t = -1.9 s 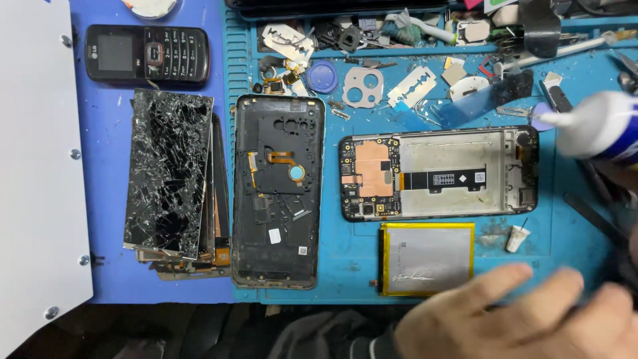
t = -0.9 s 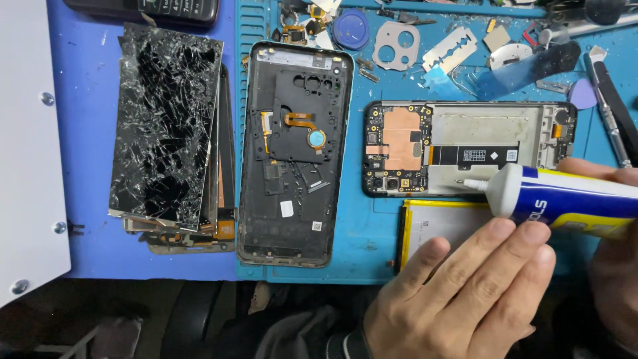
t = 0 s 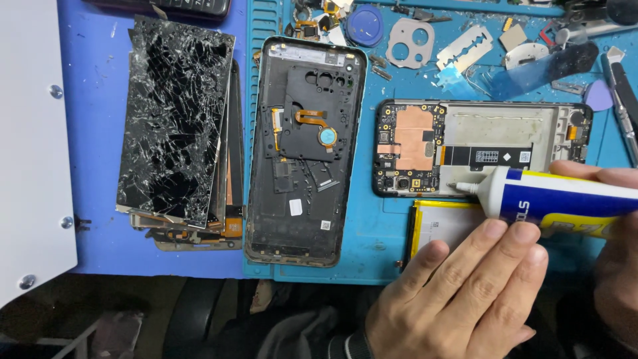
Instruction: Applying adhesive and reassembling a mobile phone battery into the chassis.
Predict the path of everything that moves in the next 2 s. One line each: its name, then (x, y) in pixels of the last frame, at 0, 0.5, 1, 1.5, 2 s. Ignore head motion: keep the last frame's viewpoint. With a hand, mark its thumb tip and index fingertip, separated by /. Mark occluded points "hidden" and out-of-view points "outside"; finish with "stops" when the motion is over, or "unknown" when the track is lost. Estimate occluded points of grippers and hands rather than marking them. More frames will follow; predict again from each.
left hand: (538, 297)/(542, 247) (544, 304)/(546, 250) (548, 306)/(550, 252) (549, 303)/(551, 250) (541, 287)/(556, 252)
right hand: outside/(592, 184) (630, 213)/(595, 186) (623, 222)/(596, 190) (617, 229)/(596, 190) (602, 218)/(581, 181)

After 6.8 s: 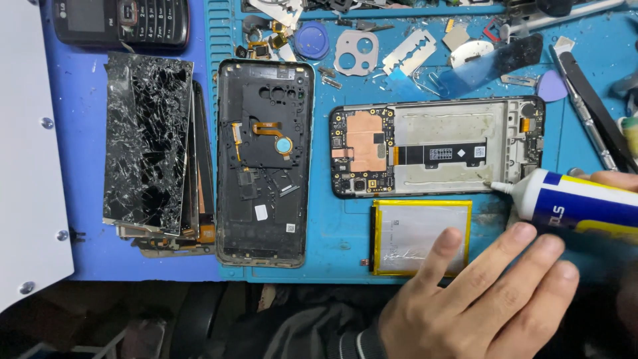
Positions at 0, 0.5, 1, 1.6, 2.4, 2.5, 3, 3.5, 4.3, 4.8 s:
small white glue cap with pin: (514, 216) hidden hidden outside (627, 339) (631, 341) outside outside outside (636, 329)
left hand: (558, 285)/(565, 268) (593, 328)/(614, 213) (562, 259)/(563, 229) outside outside outside outside outside outside outside

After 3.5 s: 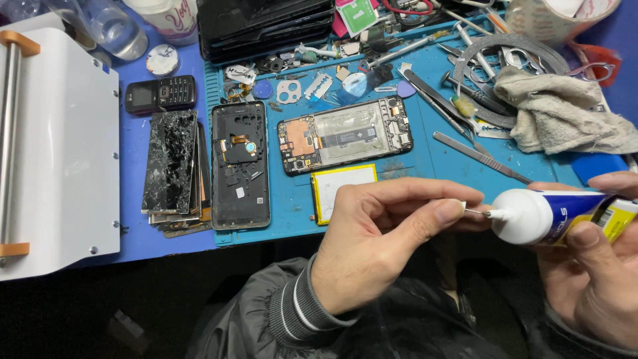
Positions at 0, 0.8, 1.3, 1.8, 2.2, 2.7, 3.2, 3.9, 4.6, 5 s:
blue and yellow B7000 glue tube: (563, 217) (557, 211) (520, 201) (307, 164) (249, 169) (258, 187) (261, 192) (270, 197) (275, 208) (266, 201)
small white glue cap with pin: (457, 206) (449, 198) (445, 192) (230, 174) (174, 147) (186, 157) (186, 154) (193, 155) (200, 167) (201, 167)
left hand: (454, 213)/(473, 201) (444, 205)/(462, 190) (457, 243)/(471, 231) (242, 177)/(261, 136) (137, 155)/(192, 127) (151, 164)/(206, 144) (153, 167)/(203, 145) (156, 169)/(215, 147) (161, 185)/(222, 161) (172, 193)/(198, 163)
right hand: (581, 230)/(601, 181) (573, 224)/(607, 184) (539, 212)/(550, 174) (363, 139)/(325, 104) outside outside outside outside outside (288, 89)/outside

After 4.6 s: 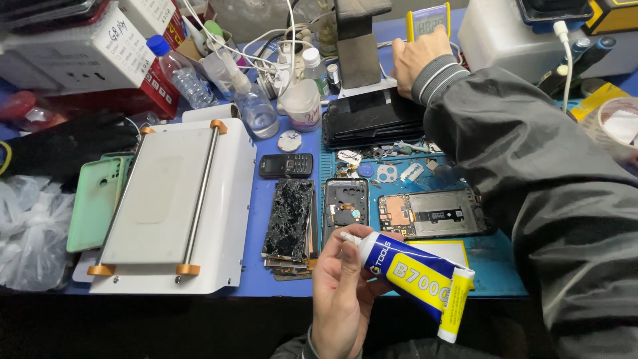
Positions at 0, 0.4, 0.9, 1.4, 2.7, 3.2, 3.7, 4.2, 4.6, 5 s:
blue and yellow B7000 glue tube: (417, 272) (414, 265) (516, 350) (481, 349) (569, 346) hidden hidden hidden hidden hidden
small white glue cap with pin: (349, 237) (350, 240) (452, 300) (426, 308) (535, 325) hidden hidden hidden hidden hidden
yellow-edged phone battery: (442, 259) (442, 259) (442, 259) (442, 259) (442, 259) (442, 259) (442, 259) (442, 259) (436, 276) (443, 281)
left hand: (346, 246)/(371, 235) (359, 251)/(357, 235) (467, 319)/(459, 306) (441, 326)/(442, 307) (525, 355)/(517, 271) outside (451, 352)/(467, 319) (439, 303)/(403, 243) (435, 310)/(402, 242) (435, 308)/(418, 255)
right hand: (395, 69)/(414, 58) (433, 196)/(440, 150) outside/(522, 340) (561, 312)/(550, 254) outside/(552, 316) unknown

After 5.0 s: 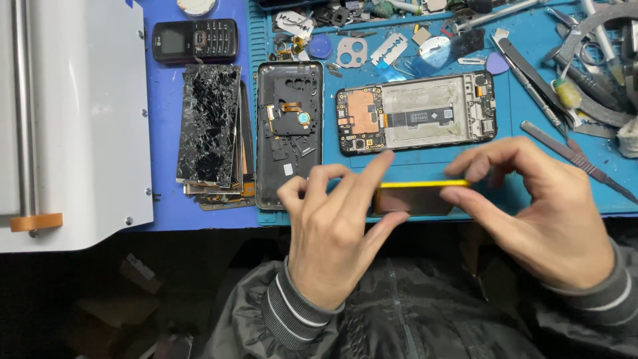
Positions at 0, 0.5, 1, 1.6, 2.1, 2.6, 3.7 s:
yellow-edged phone battery: (423, 196) (450, 261) (584, 200) (571, 207) (571, 163) (570, 129) (456, 132)
left hand: (400, 217)/(389, 151) (445, 277)/(456, 285) (395, 320)/(376, 298) (556, 346)/(544, 198) (393, 172)/(404, 132) (381, 157)/(343, 76) (383, 152)/(350, 77)
right hand: (451, 203)/(475, 183) (481, 318)/(474, 271) (629, 233)/(547, 163) (557, 226)/(513, 167) (621, 163)/(626, 107) (556, 174)/(557, 98) (467, 162)/(440, 106)

